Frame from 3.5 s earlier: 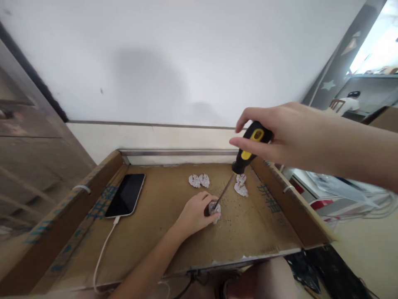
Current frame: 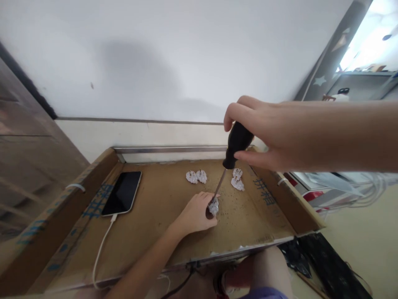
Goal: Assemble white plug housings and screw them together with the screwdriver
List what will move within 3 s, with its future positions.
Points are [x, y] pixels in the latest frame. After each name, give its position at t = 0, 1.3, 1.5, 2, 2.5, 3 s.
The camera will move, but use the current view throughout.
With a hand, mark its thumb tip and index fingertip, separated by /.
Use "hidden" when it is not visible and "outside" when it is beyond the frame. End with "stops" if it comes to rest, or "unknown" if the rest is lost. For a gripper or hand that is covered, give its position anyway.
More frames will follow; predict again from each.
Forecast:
black and yellow screwdriver: [229, 162] [233, 167] [234, 168] [234, 167] [242, 174] [239, 170]

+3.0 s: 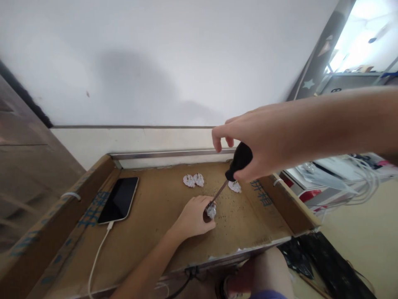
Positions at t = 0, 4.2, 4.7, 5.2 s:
black and yellow screwdriver: [232, 173] [326, 284] hidden [314, 262]
white plug housing: [211, 211] [206, 180] stops
left hand: [210, 221]/[216, 205] [209, 216]/[209, 205] [210, 221]/[209, 210] [209, 223]/[210, 211]
right hand: [235, 174]/[227, 152] outside unknown

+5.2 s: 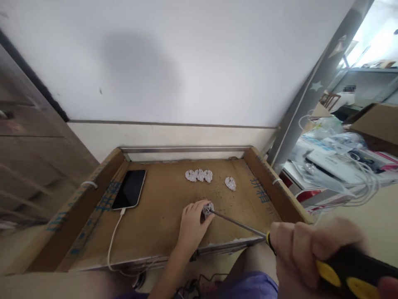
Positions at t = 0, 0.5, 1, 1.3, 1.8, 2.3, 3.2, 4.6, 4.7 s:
black and yellow screwdriver: [292, 248] [274, 217] [234, 176] [230, 175] [226, 180] [229, 189] [231, 188] [226, 188] [227, 189]
right hand: [375, 274]/[314, 259] [300, 201]/[285, 212] [232, 164]/[247, 152] [240, 173]/[226, 165] [224, 170]/[220, 162] [236, 185]/[218, 178] [243, 187]/[221, 181] stops

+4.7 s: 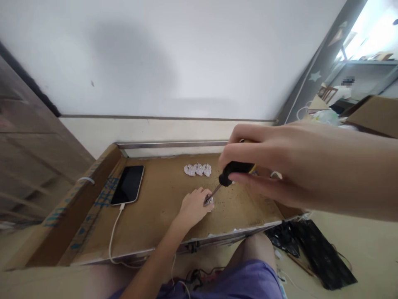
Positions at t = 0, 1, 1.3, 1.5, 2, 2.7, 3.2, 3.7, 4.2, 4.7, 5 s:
black and yellow screwdriver: [226, 178] [228, 177] [231, 177] [229, 177] [231, 180] [264, 168] [243, 195] [244, 200] stops
white plug housing: [209, 201] [209, 200] [209, 200] [209, 200] [209, 200] [210, 196] [209, 196] [209, 196] [210, 187] [204, 190] [203, 191]
clear plastic plug cover: hidden hidden hidden hidden hidden hidden hidden hidden [212, 184] [210, 184] [220, 181]
left hand: [212, 205]/[210, 199] [211, 204]/[211, 198] [211, 204]/[211, 198] [212, 203]/[211, 198] [211, 204]/[211, 197] [213, 190]/[214, 186] [195, 188]/[198, 185] [191, 179]/[193, 175] [204, 196]/[204, 179] [205, 198]/[204, 184] [205, 197]/[204, 186]
right hand: [244, 175]/[222, 169] [244, 177]/[221, 164] [247, 176]/[224, 167] [246, 178]/[224, 171] [251, 185]/[230, 183] [308, 176]/[279, 168] [256, 215]/[249, 211] [222, 204]/[221, 190] [210, 191]/[209, 181] [209, 188]/[209, 177] [219, 185]/[220, 178]

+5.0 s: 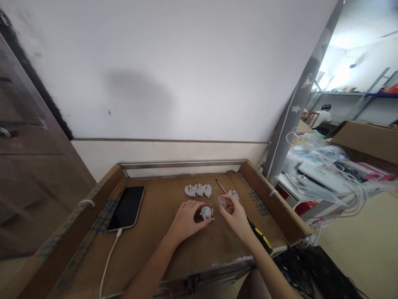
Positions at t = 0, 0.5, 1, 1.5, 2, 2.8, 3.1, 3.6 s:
black and yellow screwdriver: [248, 221] [248, 221] [248, 221] [248, 221] [248, 222] [302, 217] [286, 222] [281, 220]
clear plastic plug cover: [223, 202] hidden hidden hidden [230, 208] [225, 222] [222, 228] [222, 230]
left hand: [208, 220]/[206, 207] [201, 211]/[203, 211] [200, 210]/[202, 208] [202, 214]/[204, 211] [201, 211]/[203, 208] [228, 227]/[231, 227] [229, 231]/[228, 231] [229, 231]/[229, 229]
right hand: [222, 206]/[222, 198] [226, 209]/[222, 202] [215, 217]/[213, 216] [217, 216]/[212, 214] [253, 239]/[247, 224] [336, 199]/[337, 202] [323, 202]/[319, 207] [316, 199]/[311, 203]

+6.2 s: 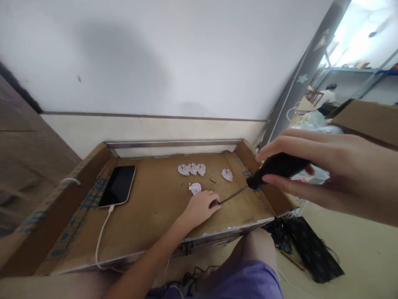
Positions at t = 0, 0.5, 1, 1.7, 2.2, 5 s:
black and yellow screwdriver: [256, 180] [257, 185] [265, 189] [262, 183] [242, 197] [234, 187]
left hand: [220, 207]/[219, 205] [219, 206]/[219, 205] [220, 206]/[219, 205] [218, 203]/[219, 204] [203, 175]/[202, 176] [130, 187]/[115, 180]
right hand: [271, 186]/[258, 168] [291, 192]/[268, 170] [318, 185]/[304, 165] [287, 204]/[269, 186] [253, 211]/[253, 209] [240, 194]/[235, 187]

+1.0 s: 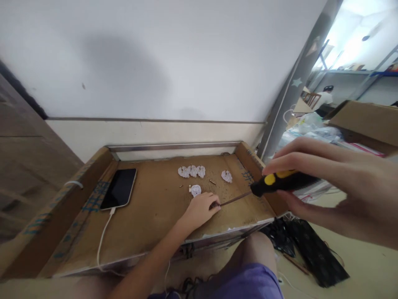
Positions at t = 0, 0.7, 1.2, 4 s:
black and yellow screwdriver: [259, 188] [257, 182] [241, 198] [233, 188]
left hand: [219, 207]/[219, 207] [218, 204]/[219, 205] [202, 177]/[202, 177] [131, 190]/[116, 183]
right hand: [306, 182]/[293, 164] [280, 201]/[263, 185] [251, 211]/[251, 209] [239, 196]/[235, 189]

